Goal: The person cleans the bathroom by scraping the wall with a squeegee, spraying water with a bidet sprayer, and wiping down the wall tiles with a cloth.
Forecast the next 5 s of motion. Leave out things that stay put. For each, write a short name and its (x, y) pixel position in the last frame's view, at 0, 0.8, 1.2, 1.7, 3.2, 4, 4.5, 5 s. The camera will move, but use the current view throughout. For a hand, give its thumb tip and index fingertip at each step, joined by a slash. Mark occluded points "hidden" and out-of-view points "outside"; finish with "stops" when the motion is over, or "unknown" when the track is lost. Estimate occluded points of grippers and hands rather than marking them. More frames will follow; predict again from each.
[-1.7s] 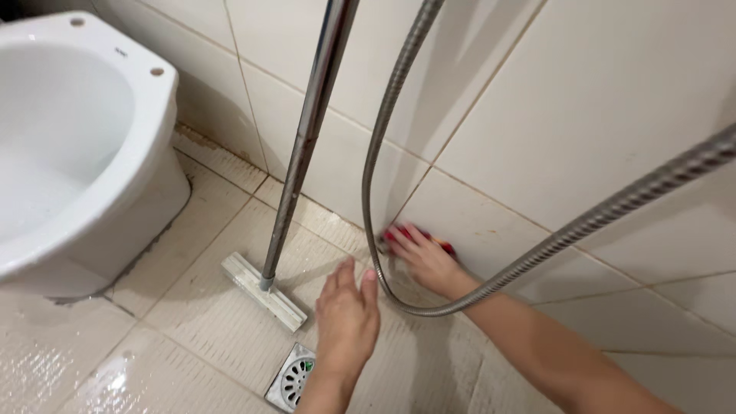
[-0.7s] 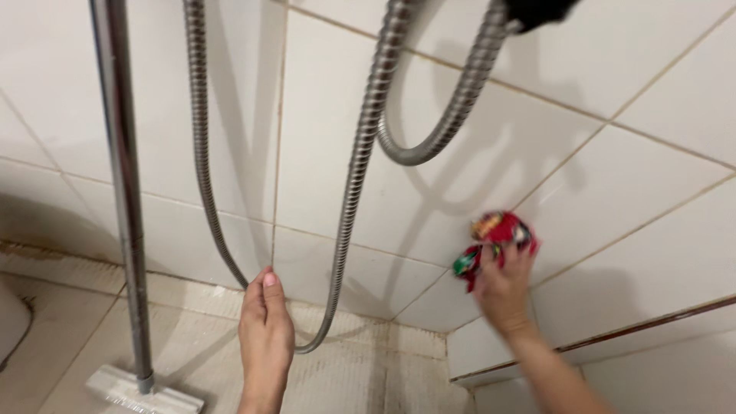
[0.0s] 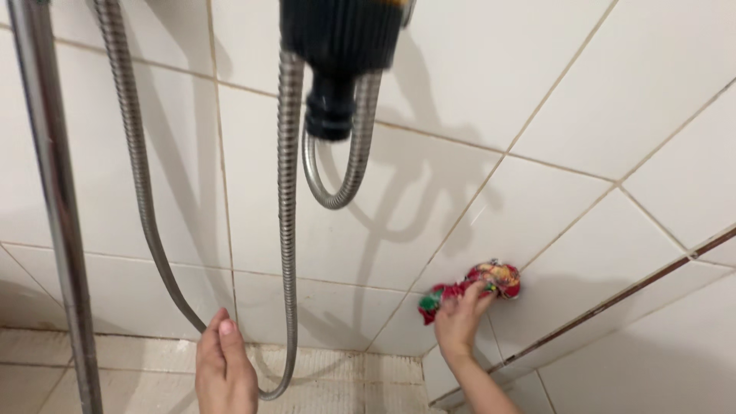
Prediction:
red patterned cloth: (471, 287) (428, 226) (344, 302) (313, 332) (258, 212) (274, 270) (257, 321) (170, 338)
left hand: (225, 324)/(220, 314) (202, 324)/(210, 316) (172, 341)/(172, 332) (179, 353)/(164, 340) (155, 300)/(154, 278) (78, 379)/(80, 366) outside outside
right hand: (462, 292)/(495, 262) (408, 259)/(402, 248) (343, 320)/(330, 313) (306, 348)/(289, 341) (281, 237)/(259, 221) (294, 290)/(271, 285) (265, 336)/(247, 327) (159, 360)/(134, 356)

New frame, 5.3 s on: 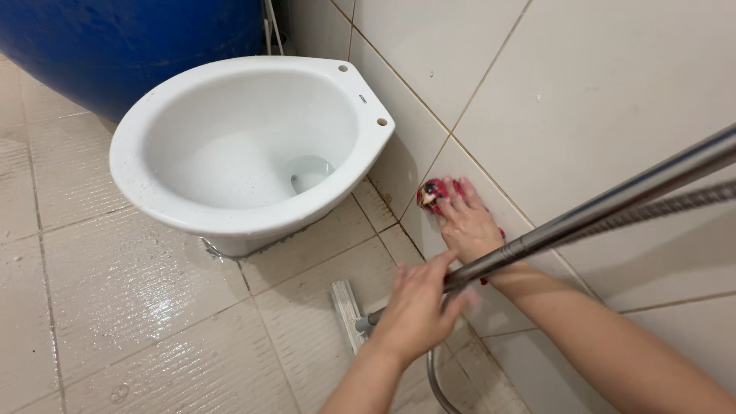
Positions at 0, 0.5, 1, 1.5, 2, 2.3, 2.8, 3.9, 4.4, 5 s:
red patterned cloth: (449, 201) (436, 179) (430, 216) (431, 191) (435, 226) (430, 238) (543, 369) (485, 190) (422, 208) (430, 185)
long-handled metal floor squeegee: (515, 250) (369, 165) (288, 165) (277, 190) (295, 199) stops
left hand: (469, 293)/(445, 249) (367, 221)/(357, 222) (313, 228)/(285, 214) (316, 244)/(291, 243) (356, 248)/(339, 238) (411, 268)/(411, 247) (510, 315)/(502, 271) (384, 256)/(388, 247) (382, 226)/(383, 210) (380, 211)/(377, 194)
right hand: (447, 237)/(436, 212) (439, 213)/(437, 195) (436, 241)/(431, 225) (433, 219)/(429, 201) (439, 244)/(422, 226) (432, 261)/(423, 239) (543, 382)/(528, 364) (476, 207)/(464, 184) (420, 225)/(418, 206) (431, 207)/(432, 194)

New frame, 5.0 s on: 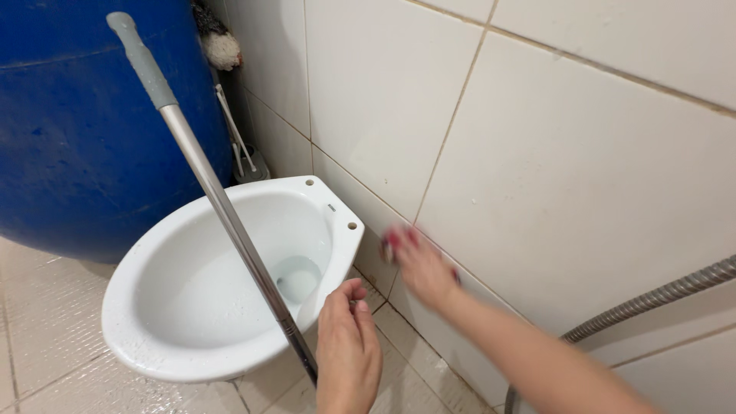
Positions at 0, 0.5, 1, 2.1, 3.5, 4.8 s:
red patterned cloth: (407, 248) (418, 286) (406, 272) (471, 244) (473, 252) (440, 211)
left hand: (359, 302)/(354, 283) (361, 306)/(356, 286) (368, 305)/(364, 287) (394, 294)/(387, 268) (345, 303)/(338, 284) (371, 298)/(363, 280)
right hand: (413, 271)/(411, 256) (407, 300)/(406, 283) (398, 288)/(394, 266) (487, 272)/(481, 249) (475, 278)/(467, 259) (446, 243)/(440, 218)

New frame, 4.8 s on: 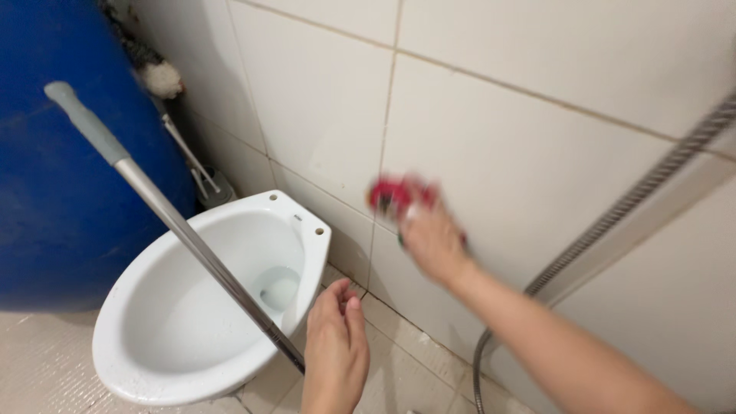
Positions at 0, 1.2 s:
red patterned cloth: (406, 204) (463, 101)
left hand: (352, 300)/(344, 284) (356, 264)/(347, 247)
right hand: (417, 232)/(407, 210) (462, 154)/(448, 129)

